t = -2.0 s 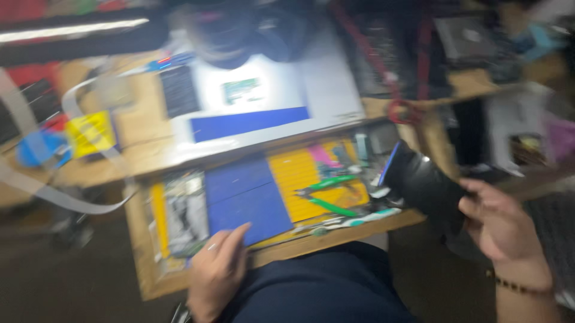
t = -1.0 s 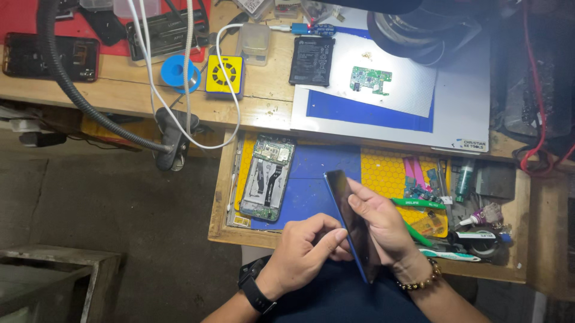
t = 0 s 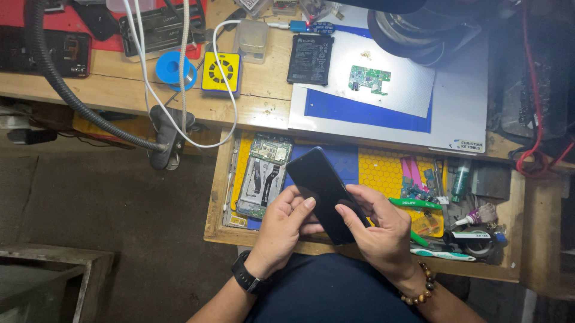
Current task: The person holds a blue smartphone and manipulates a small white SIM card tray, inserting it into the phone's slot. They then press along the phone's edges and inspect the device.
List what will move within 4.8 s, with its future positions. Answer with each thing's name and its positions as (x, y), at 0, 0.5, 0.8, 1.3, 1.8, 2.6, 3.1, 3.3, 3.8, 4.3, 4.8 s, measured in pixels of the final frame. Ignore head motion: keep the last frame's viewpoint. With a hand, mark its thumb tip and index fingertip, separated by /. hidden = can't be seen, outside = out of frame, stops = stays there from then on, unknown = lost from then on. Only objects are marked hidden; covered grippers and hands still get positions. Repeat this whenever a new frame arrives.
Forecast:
blue smartphone: (327, 195) (329, 196) (328, 200) (331, 193) (333, 200) (348, 207) (347, 209) (346, 209) (346, 206) (351, 205) (363, 200)
left hand: (311, 199)/(318, 192) (313, 198)/(318, 186) (314, 202)/(295, 168) (314, 200)/(286, 161) (316, 204)/(287, 159) (325, 208)/(307, 162) (331, 209)/(313, 162) (334, 215)/(310, 157) (345, 228)/(307, 156) (326, 202)/(320, 161) (330, 213)/(345, 192)
right hand: (340, 210)/(347, 188) (343, 213)/(354, 183) (338, 227)/(346, 193) (346, 235)/(353, 184) (359, 226)/(346, 193) (372, 215)/(340, 221) (376, 210)/(344, 207) (371, 216)/(346, 201) (371, 207)/(347, 209) (371, 214)/(351, 199) (379, 207)/(373, 197)

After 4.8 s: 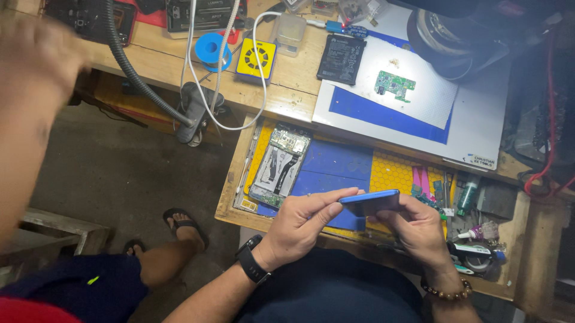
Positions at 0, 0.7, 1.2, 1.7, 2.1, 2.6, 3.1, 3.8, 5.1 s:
blue smartphone: (369, 203) (368, 200) (355, 207) (371, 184) (409, 173) (388, 201) (359, 206) (343, 201) (312, 158)
white cord with SIM ejector pin: hidden hidden hidden hidden hidden hidden (42, 131) (100, 102) (146, 93)
left hand: (340, 208)/(356, 190) (332, 187)/(348, 178) (352, 196)/(341, 153) (172, 134)/(169, 131) outside outside (129, 176)/(133, 172) (205, 168)/(206, 157) (232, 133)/(231, 129)
right hand: (382, 213)/(378, 203) (389, 207)/(389, 194) (355, 239)/(362, 192) (356, 214)/(375, 170) (386, 199)/(399, 173) (369, 227)/(389, 190) (345, 235)/(369, 185) (339, 234)/(353, 179) (305, 188)/(326, 132)

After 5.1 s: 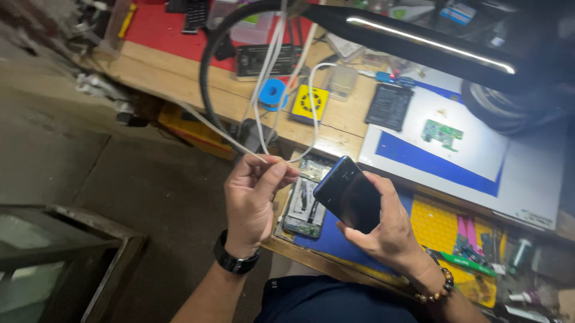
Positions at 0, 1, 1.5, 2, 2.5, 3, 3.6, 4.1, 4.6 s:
blue smartphone: (350, 196) (319, 191) (314, 198) (393, 237) (390, 248) (391, 250) (397, 252) (405, 252) (401, 247)
small white SIM card tray: hidden hidden hidden hidden hidden hidden (356, 239) (350, 234) (351, 227)
white cord with SIM ejector pin: (211, 126) (171, 119) (189, 131) (157, 127) hidden hidden hidden hidden hidden
left hand: (279, 166)/(278, 162) (271, 182)/(271, 177) (264, 186)/(267, 180) (216, 200)/(209, 192) (352, 230)/(355, 229) (351, 234)/(351, 233) (354, 235)/(356, 237) (343, 223)/(344, 231) (337, 216)/(341, 224)
right hand: (340, 225)/(367, 173) (314, 221)/(329, 165) (316, 225)/(332, 172) (378, 268)/(412, 221) (387, 280)/(412, 230) (389, 284)/(412, 231) (398, 286)/(418, 231) (407, 287)/(426, 229) (398, 280)/(420, 231)

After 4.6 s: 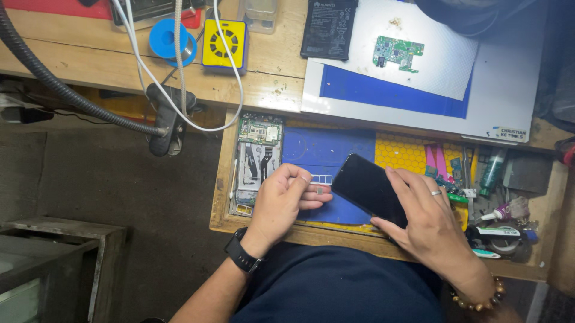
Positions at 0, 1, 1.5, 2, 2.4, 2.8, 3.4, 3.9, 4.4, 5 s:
small white SIM card tray: (320, 179) (334, 186) (340, 196) (340, 196) (339, 197) (337, 197) (329, 203) (347, 192) (381, 153) (380, 141)
tiny SIM card: (319, 190) (350, 196) (351, 199) (348, 202) (346, 204) (345, 203) (482, 81) hidden hidden hidden
left hand: (303, 172)/(310, 178) (317, 181)/(322, 188) (327, 188)/(329, 193) (330, 185)/(336, 188) (331, 185)/(337, 188) (325, 185)/(332, 187) (322, 194)/(325, 187) (339, 184)/(342, 182) (326, 196)/(324, 195) (325, 201)/(324, 188)
right hand: (375, 222)/(390, 169) (358, 199)/(353, 193) (361, 198)/(354, 194) (358, 201)/(353, 199) (356, 201)/(350, 201) (355, 200)/(349, 200) (488, 80)/(490, 76) (350, 202)/(352, 191) (393, 157)/(395, 152) (371, 224)/(391, 170)

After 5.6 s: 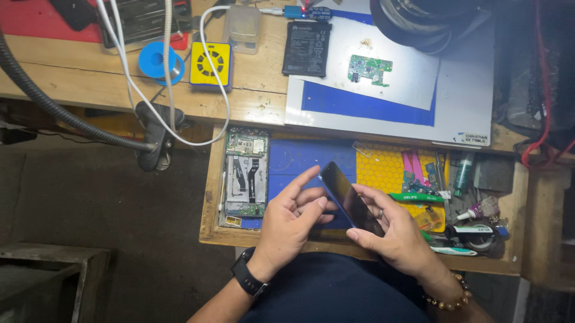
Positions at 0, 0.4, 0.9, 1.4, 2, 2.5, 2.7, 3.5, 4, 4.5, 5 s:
blue smartphone: (350, 203) (343, 203) (340, 197) (341, 205) (348, 206) (346, 215) (352, 203) (361, 203) (361, 205) (360, 207) (359, 211)
left hand: (322, 201)/(319, 170) (319, 197)/(315, 166) (317, 200)/(313, 172) (311, 190)/(308, 163) (315, 200)/(312, 162) (321, 200)/(318, 164) (319, 201)/(327, 177) (329, 216)/(336, 202) (323, 215)/(331, 202) (324, 220)/(330, 210) (323, 218)/(329, 212)
right hand: (350, 235)/(353, 188) (343, 235)/(349, 190) (335, 231)/(364, 180) (346, 221)/(357, 199) (350, 214)/(353, 172) (350, 223)/(343, 183) (347, 239)/(357, 174) (363, 230)/(363, 173) (356, 233)/(359, 176) (356, 234)/(357, 180) (355, 241)/(355, 185)

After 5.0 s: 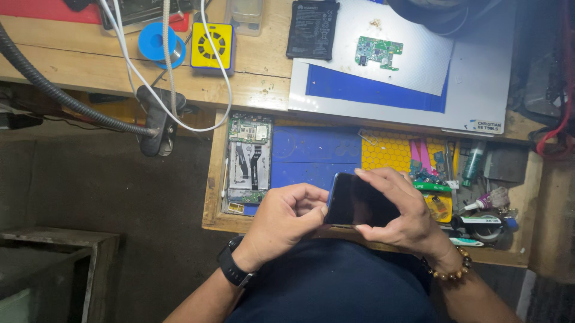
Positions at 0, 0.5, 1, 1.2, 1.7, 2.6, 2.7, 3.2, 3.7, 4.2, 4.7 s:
blue smartphone: (363, 200) (364, 203) (362, 206) (361, 212) (359, 216) (350, 232) (349, 234) (366, 211) (373, 204) (367, 213) (352, 227)
left hand: (326, 206)/(333, 200) (328, 206)/(333, 203) (329, 206)/(331, 204) (328, 209)/(336, 184) (327, 206)/(336, 187) (319, 227)/(325, 218) (322, 229)/(327, 224) (320, 229)/(341, 211) (340, 234)/(351, 211) (342, 227)/(349, 209) (332, 197)/(341, 165)
right hand: (358, 230)/(360, 173) (358, 232)/(360, 176) (358, 235)/(360, 179) (359, 236)/(360, 178) (356, 237)/(360, 180) (366, 247)/(352, 196) (369, 250)/(348, 201) (385, 220)/(381, 149) (402, 168)/(400, 151) (393, 172)/(381, 161) (372, 186)/(358, 173)

